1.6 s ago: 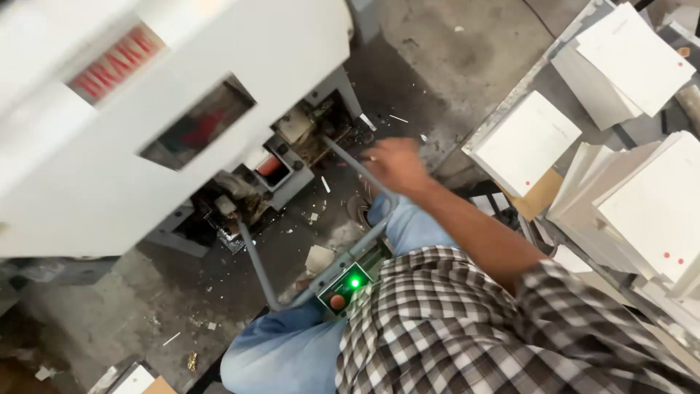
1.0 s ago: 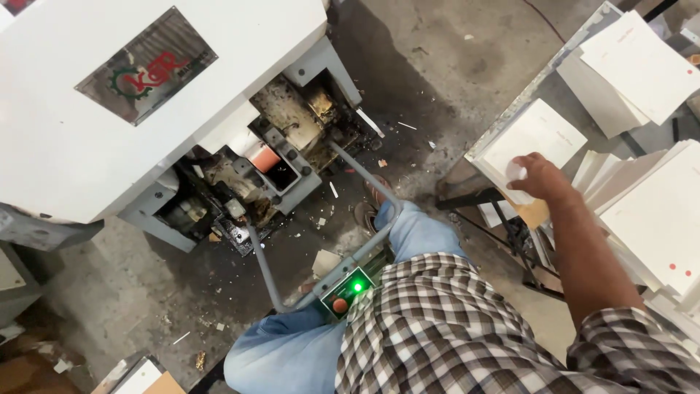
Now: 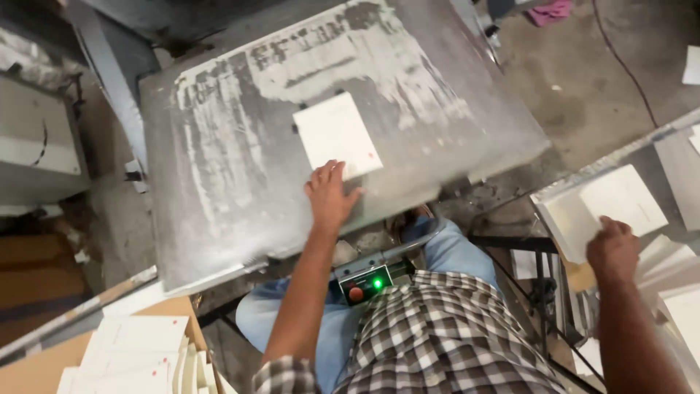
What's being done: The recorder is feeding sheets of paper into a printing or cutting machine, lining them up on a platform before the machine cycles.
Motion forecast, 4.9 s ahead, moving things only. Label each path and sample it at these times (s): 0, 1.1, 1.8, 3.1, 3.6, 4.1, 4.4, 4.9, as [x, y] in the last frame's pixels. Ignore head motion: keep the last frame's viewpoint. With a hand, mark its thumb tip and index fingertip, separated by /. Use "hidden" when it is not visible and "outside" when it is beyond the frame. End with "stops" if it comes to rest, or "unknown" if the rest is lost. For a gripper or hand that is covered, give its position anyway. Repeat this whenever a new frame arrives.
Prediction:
white printed paper sheet: [337, 136] [34, 374] [118, 390] stops
white printed paper sheet: [623, 202] [346, 157] [343, 157] hidden hidden hidden [341, 85] [360, 154]
white printed paper sheet: hidden [603, 221] [603, 221] [603, 221] [609, 223] [609, 227] [616, 225] [652, 184]
left hand: [358, 190]/[342, 165] outside/[93, 383] outside/[161, 391] unknown
right hand: [605, 231]/[601, 219] [380, 191]/[361, 175] [377, 190]/[357, 173] [472, 196]/[483, 179] [564, 253]/[582, 231] [575, 252]/[586, 238] [587, 253]/[585, 237] [635, 209]/[633, 196]

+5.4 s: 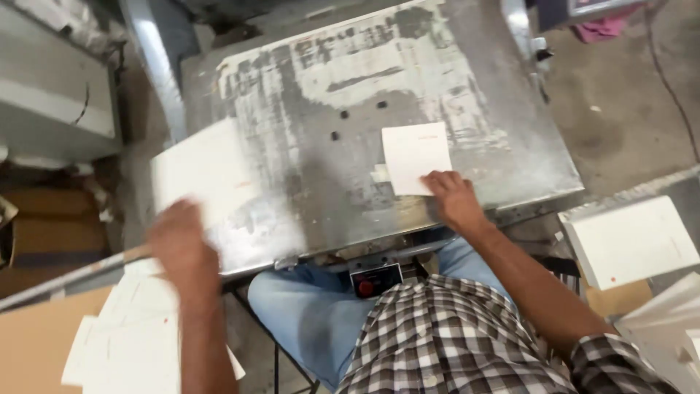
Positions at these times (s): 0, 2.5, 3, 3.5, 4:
white printed paper sheet: [417, 158] hidden hidden hidden [367, 153]
white printed paper sheet: [634, 241] [634, 241] [626, 225] [627, 226] [644, 219]
right hand: [440, 195]/[427, 173] [522, 221]/[544, 198] [572, 253]/[587, 232] [576, 251]/[588, 234] [608, 241]/[606, 231]

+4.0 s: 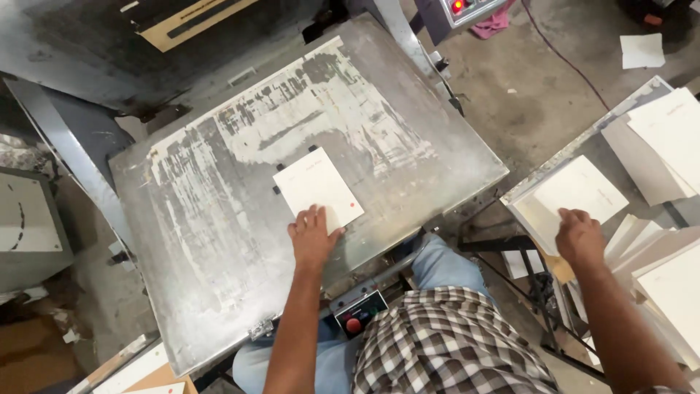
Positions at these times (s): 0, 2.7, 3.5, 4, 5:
white printed paper sheet: [317, 192] hidden hidden hidden outside
white printed paper sheet: [577, 199] hidden hidden hidden [306, 185]
white printed paper sheet: hidden [563, 204] [560, 185] [558, 188] [483, 113]
right hand: [562, 223]/[558, 213] [277, 148]/[274, 116] [525, 226]/[542, 204] [526, 227]/[536, 206] [509, 154]/[506, 150]

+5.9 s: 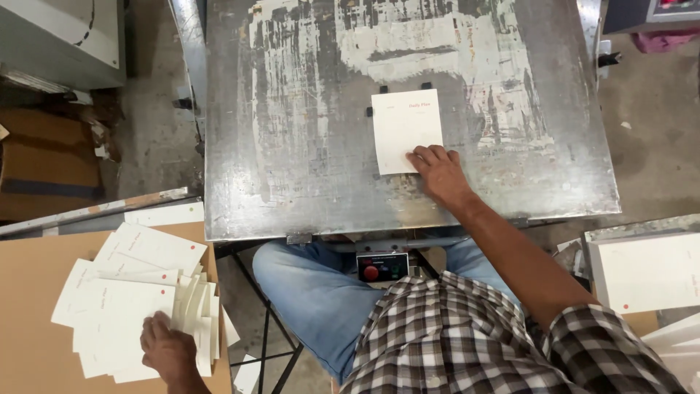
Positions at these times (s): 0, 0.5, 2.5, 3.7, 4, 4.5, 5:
white printed paper sheet: [126, 325] [150, 321] [150, 321] [150, 321] [150, 321] hidden hidden
white printed paper sheet: [407, 131] [406, 139] hidden [392, 136] [135, 160] [133, 313] [138, 318]
white printed paper sheet: [653, 274] [653, 274] [662, 250] [562, 111] [439, 139] [415, 130] [398, 136]
left hand: [171, 331]/[159, 314] [230, 331]/[217, 316] [265, 274]/[264, 261] [377, 153]/[383, 143] [133, 219]/[144, 214] [168, 323]/[172, 319] [216, 330]/[206, 318]
right hand: [428, 176]/[412, 154] [407, 187]/[411, 155] [602, 271]/[615, 253] [550, 175]/[549, 153] [448, 189]/[440, 165] [438, 173]/[422, 155] [412, 186]/[413, 152]

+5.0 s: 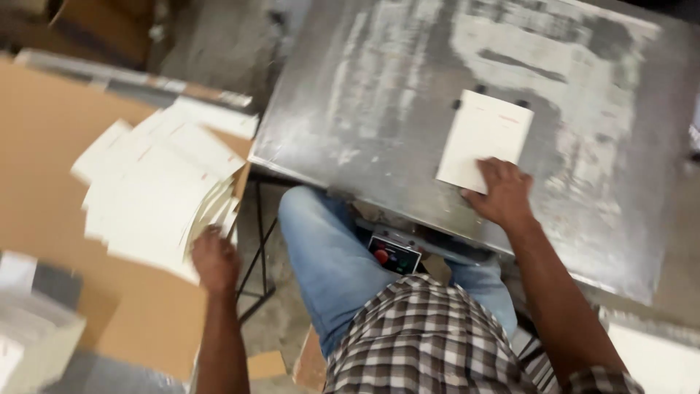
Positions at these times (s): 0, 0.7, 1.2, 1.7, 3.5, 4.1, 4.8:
white printed paper sheet: [485, 142] [500, 91] hidden hidden [484, 145] [131, 211] [144, 222]
white printed paper sheet: [656, 359] [656, 359] [656, 359] outside hidden [510, 166] [489, 155]
left hand: [224, 243]/[220, 229] [293, 293]/[294, 284] [292, 262]/[296, 253] [254, 218]/[255, 212] [461, 154]/[477, 136] [146, 235]/[145, 226] [202, 264]/[187, 247]
right hand: [463, 194]/[480, 163] [502, 96]/[521, 80] [508, 206]/[516, 192] [614, 338]/[673, 347] unknown

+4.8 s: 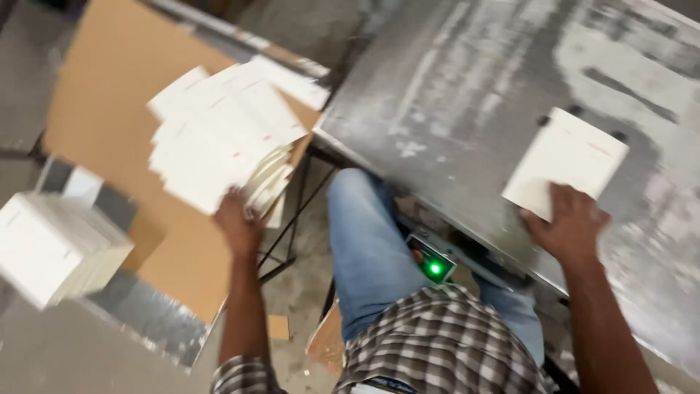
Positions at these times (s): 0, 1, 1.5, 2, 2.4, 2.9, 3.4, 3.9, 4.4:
white printed paper sheet: [567, 164] hidden hidden hidden [633, 93] [563, 160] [536, 153] [191, 134] [204, 160]
white printed paper sheet: outside outside outside outside outside outside [689, 226] [609, 169] [591, 167]
left hand: [249, 209]/[240, 190] [311, 222]/[316, 208] unknown
right hand: [523, 213]/[554, 187] [567, 222]/[585, 206] [626, 378]/outside [623, 389]/[649, 389] outside outside [611, 259]/[619, 236] [542, 215]/[543, 185] [531, 215]/[536, 184]

